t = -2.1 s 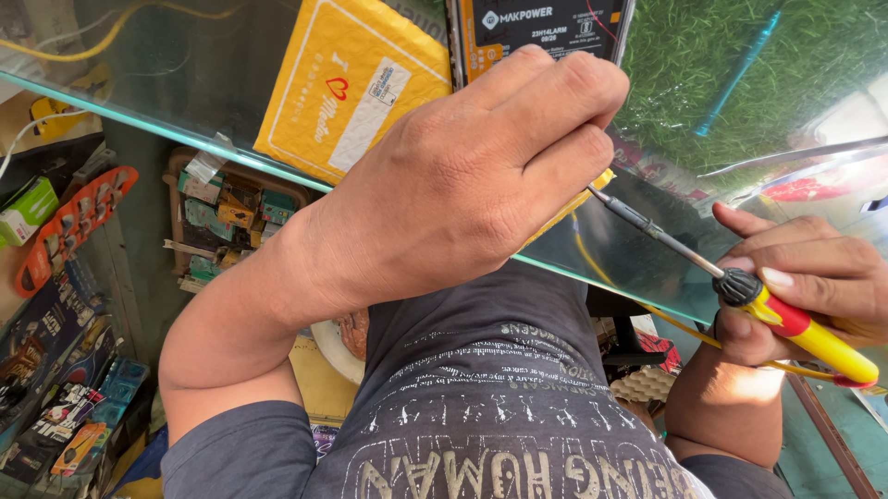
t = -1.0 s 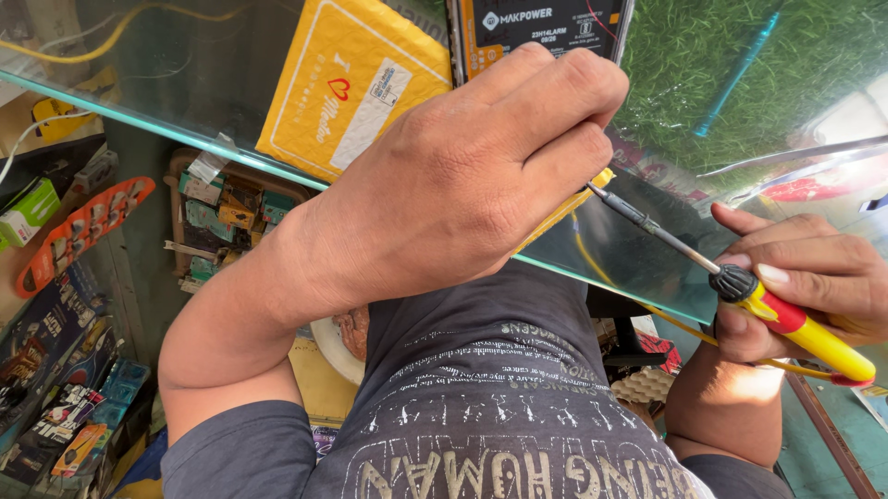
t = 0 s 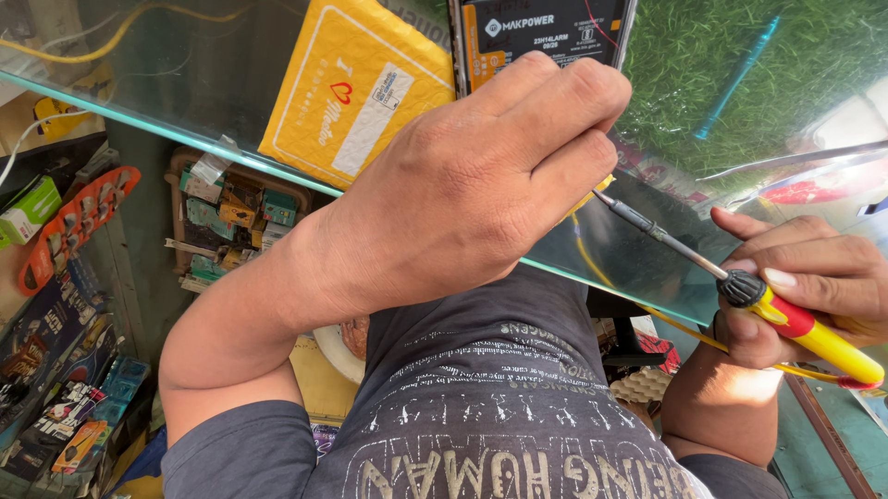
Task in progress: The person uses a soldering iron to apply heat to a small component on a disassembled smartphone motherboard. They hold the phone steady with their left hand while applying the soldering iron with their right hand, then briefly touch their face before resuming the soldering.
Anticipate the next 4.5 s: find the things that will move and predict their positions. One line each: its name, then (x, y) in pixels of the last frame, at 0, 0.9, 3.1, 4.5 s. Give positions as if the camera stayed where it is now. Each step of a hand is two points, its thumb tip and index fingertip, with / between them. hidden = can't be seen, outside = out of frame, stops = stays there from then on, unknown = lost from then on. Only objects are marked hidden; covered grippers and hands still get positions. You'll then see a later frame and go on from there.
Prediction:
yellow and red soldering iron: (752, 294) (750, 291) (808, 341) (801, 335)
right hand: (744, 314)/(778, 267) (738, 314)/(778, 264) (829, 355)/(845, 324) (841, 329)/(829, 318)

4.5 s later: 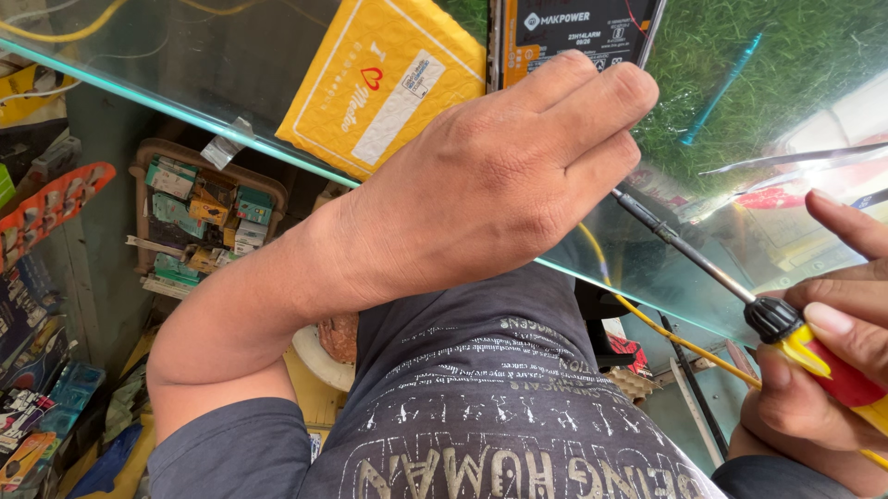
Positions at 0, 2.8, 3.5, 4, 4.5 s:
yellow and red soldering iron: (784, 328) hidden hidden (825, 289) (885, 309)

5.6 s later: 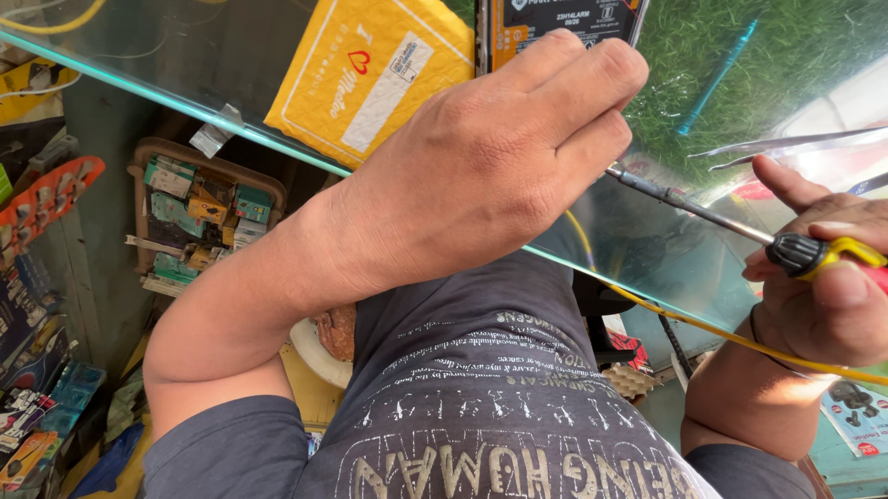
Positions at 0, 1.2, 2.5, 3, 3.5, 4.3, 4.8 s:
yellow and red soldering iron: (808, 256) outside (803, 286) (799, 269) (828, 241) (827, 234) outside
left hand: (549, 155)/(572, 143) (570, 152)/(577, 144) (554, 157)/(576, 137) (554, 154)/(577, 136) (554, 153)/(575, 139) (553, 155)/(573, 138) (592, 163)/(603, 146)
right hand: (845, 274)/(812, 234) outside/(871, 248) (795, 287)/(813, 254) (795, 277)/(811, 240) (836, 257)/(823, 217) (846, 253)/(820, 215) outside

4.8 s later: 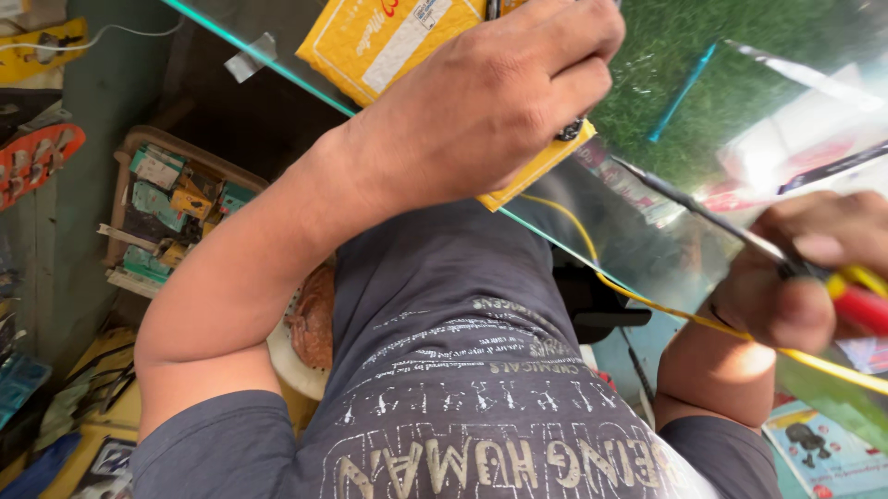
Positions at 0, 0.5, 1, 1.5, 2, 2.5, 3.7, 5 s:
yellow and red soldering iron: (812, 274) (800, 180) (797, 179) (797, 182) (822, 176) (859, 162) (788, 173) (789, 161)
left hand: (559, 107)/(568, 92) (582, 114)/(579, 103) (563, 117)/(568, 101) (563, 117)/(566, 97) (568, 115)/(568, 102) (580, 101)/(592, 78) (579, 82)/(585, 74) (597, 83)/(613, 62)
right hand: (815, 288)/(820, 236) (816, 178)/(824, 162) (809, 181)/(815, 162) (816, 182)/(814, 165) (847, 169)/(824, 162) outside/(836, 172) (801, 174)/(802, 151) (794, 159)/(780, 140)

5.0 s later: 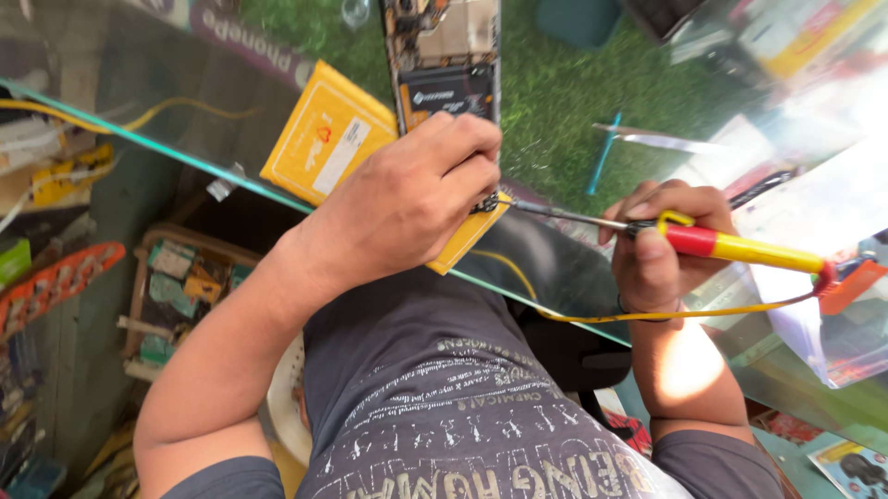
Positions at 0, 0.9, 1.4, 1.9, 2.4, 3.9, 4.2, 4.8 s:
yellow and red soldering iron: (655, 231) (639, 205) (647, 207) (668, 227) outside hidden hidden hidden
left hand: (479, 194)/(484, 180) (486, 208)/(491, 199) (492, 217)/(492, 213) unknown
right hand: (652, 232)/(650, 214) (623, 199)/(629, 187) (635, 195)/(642, 187) (658, 225)/(677, 197) outside outside outside outside

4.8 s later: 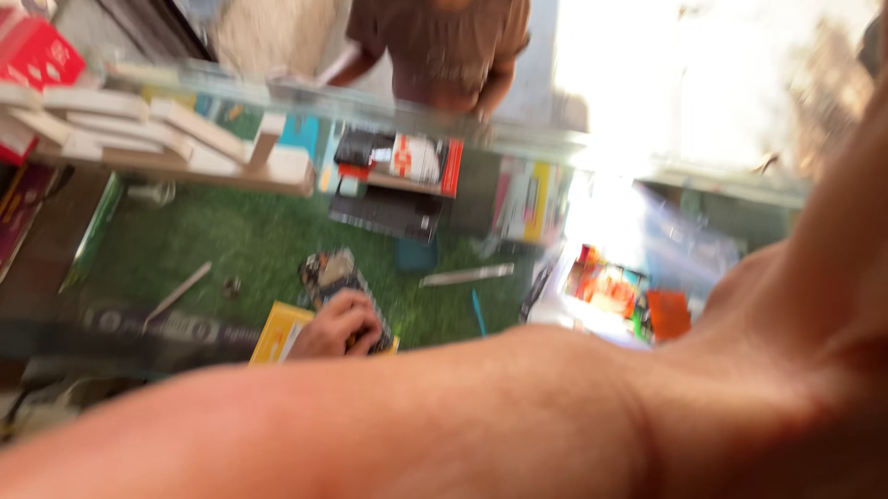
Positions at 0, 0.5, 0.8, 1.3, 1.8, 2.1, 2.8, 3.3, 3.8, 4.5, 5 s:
yellow and red soldering iron: hidden hidden (581, 155) (537, 316) (488, 346) (463, 339) (444, 330) (452, 322) (440, 319) (435, 318) (432, 318)
left hand: (378, 334)/(372, 326) (377, 326)/(374, 322) (376, 329)/(373, 322) (375, 326)/(369, 319) (360, 318)/(357, 312) (351, 317)/(348, 306) (339, 309)/(336, 299) (335, 309)/(335, 297) (329, 308)/(332, 295) stops
right hand: outside/(763, 159) outside/(769, 112) (756, 214)/(602, 172) (577, 322)/(534, 306) (486, 352)/(495, 335) (465, 342)/(466, 326) (444, 329)/(449, 320) (450, 314)/(459, 320) (437, 312)/(448, 317) (429, 310)/(443, 316) (427, 309)/(442, 315)

